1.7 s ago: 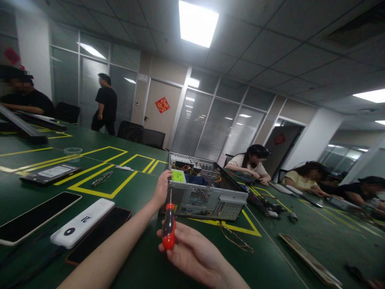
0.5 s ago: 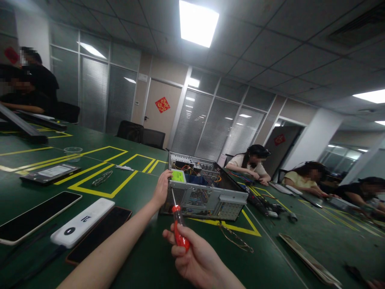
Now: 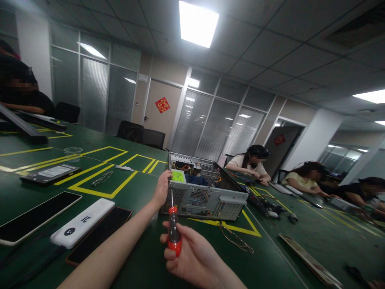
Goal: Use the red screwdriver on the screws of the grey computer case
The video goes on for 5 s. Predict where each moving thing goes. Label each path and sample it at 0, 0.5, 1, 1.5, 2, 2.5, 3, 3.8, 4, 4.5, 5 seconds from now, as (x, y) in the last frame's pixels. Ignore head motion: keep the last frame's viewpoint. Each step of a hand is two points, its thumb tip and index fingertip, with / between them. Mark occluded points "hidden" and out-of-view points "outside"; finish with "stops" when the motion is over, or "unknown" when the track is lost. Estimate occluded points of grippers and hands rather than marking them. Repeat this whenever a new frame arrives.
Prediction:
red and black screwdriver: (173, 225) (171, 234) (180, 260) (185, 254) (183, 252) (186, 251) (179, 249) (184, 248) (188, 250) (182, 250) (188, 249)
right hand: (175, 223)/(164, 224) (174, 236)/(164, 237) (176, 247)/(176, 264) (182, 242)/(181, 256) (186, 260)/(176, 253) (181, 251)/(182, 259) (183, 261)/(176, 253) (186, 256)/(179, 254) (185, 252)/(184, 255) (186, 255)/(178, 250) (187, 246)/(182, 251)

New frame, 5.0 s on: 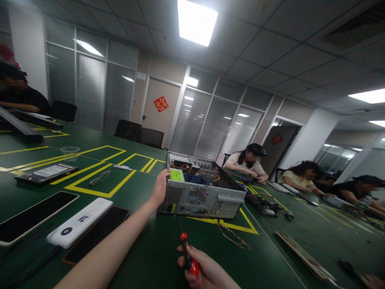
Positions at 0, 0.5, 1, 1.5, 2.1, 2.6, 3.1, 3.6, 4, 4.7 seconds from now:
red and black screwdriver: (186, 247) (182, 248) (179, 232) (177, 230) (171, 225) (176, 224) (178, 224) (176, 226) (181, 224) (177, 225)
right hand: (185, 244)/(180, 249) (182, 249)/(173, 250) (178, 230)/(169, 232) (177, 225)/(171, 228) (173, 219)/(163, 224) (178, 219)/(169, 222) (178, 217)/(172, 225) (177, 221)/(173, 226) (183, 215)/(178, 221) (177, 220)/(172, 226)

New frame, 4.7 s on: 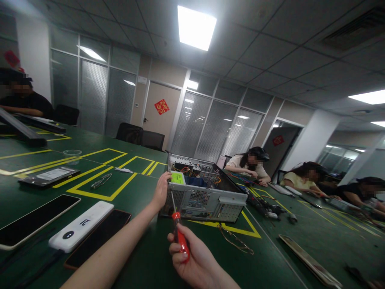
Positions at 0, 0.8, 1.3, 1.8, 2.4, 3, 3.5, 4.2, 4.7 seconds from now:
red and black screwdriver: (178, 229) (179, 229) (181, 227) (183, 227) (183, 228) (180, 230) (189, 257) (188, 254) (185, 255)
right hand: (178, 224)/(174, 230) (181, 222)/(173, 228) (179, 219)/(179, 226) (183, 215)/(180, 222) (182, 216)/(177, 223) (179, 217)/(173, 223) (188, 244)/(180, 252) (189, 242)/(182, 250) (188, 244)/(177, 251)

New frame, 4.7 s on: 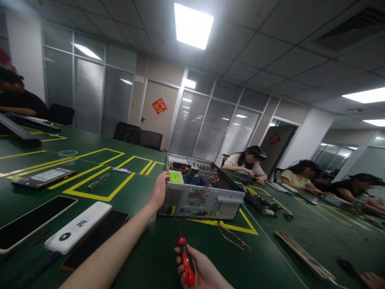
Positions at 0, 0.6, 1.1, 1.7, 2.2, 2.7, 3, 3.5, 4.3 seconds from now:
right hand: (187, 243)/(176, 249) (185, 244)/(178, 249) (185, 244)/(182, 252) (184, 246)/(180, 251) (184, 244)/(186, 252) (188, 245)/(178, 250) (187, 244)/(187, 252) (188, 245)/(179, 251) (187, 242)/(186, 250)

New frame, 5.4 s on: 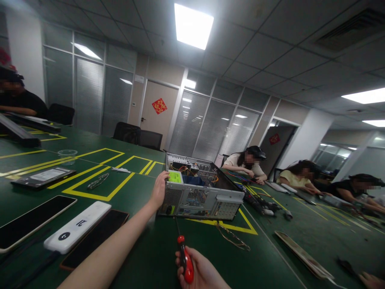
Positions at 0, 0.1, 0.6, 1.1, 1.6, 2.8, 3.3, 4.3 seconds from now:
red and black screwdriver: (183, 251) (183, 251) (176, 257) (196, 232) (195, 233) (204, 226) (199, 228) (198, 229)
right hand: (183, 246)/(178, 252) (182, 247)/(177, 252) (174, 253)/(171, 264) (196, 227)/(191, 232) (196, 228)/(190, 234) (208, 221)/(199, 225) (206, 229)/(195, 235) (202, 235)/(193, 236)

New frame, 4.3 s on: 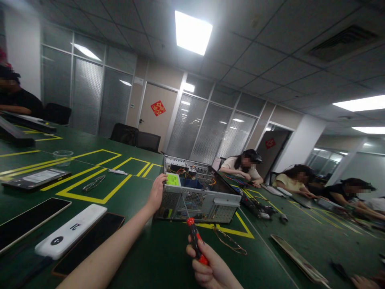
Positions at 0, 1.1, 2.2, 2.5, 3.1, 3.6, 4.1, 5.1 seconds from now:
red and black screwdriver: (194, 233) (192, 232) (187, 233) (194, 232) (186, 234) (195, 232) (186, 233) (190, 231)
right hand: (199, 238)/(190, 239) (205, 238)/(188, 232) (197, 251)/(184, 236) (200, 241)/(187, 241) (193, 259)/(182, 239) (198, 240)/(190, 236) (194, 251)/(183, 235) (198, 239)/(184, 236)

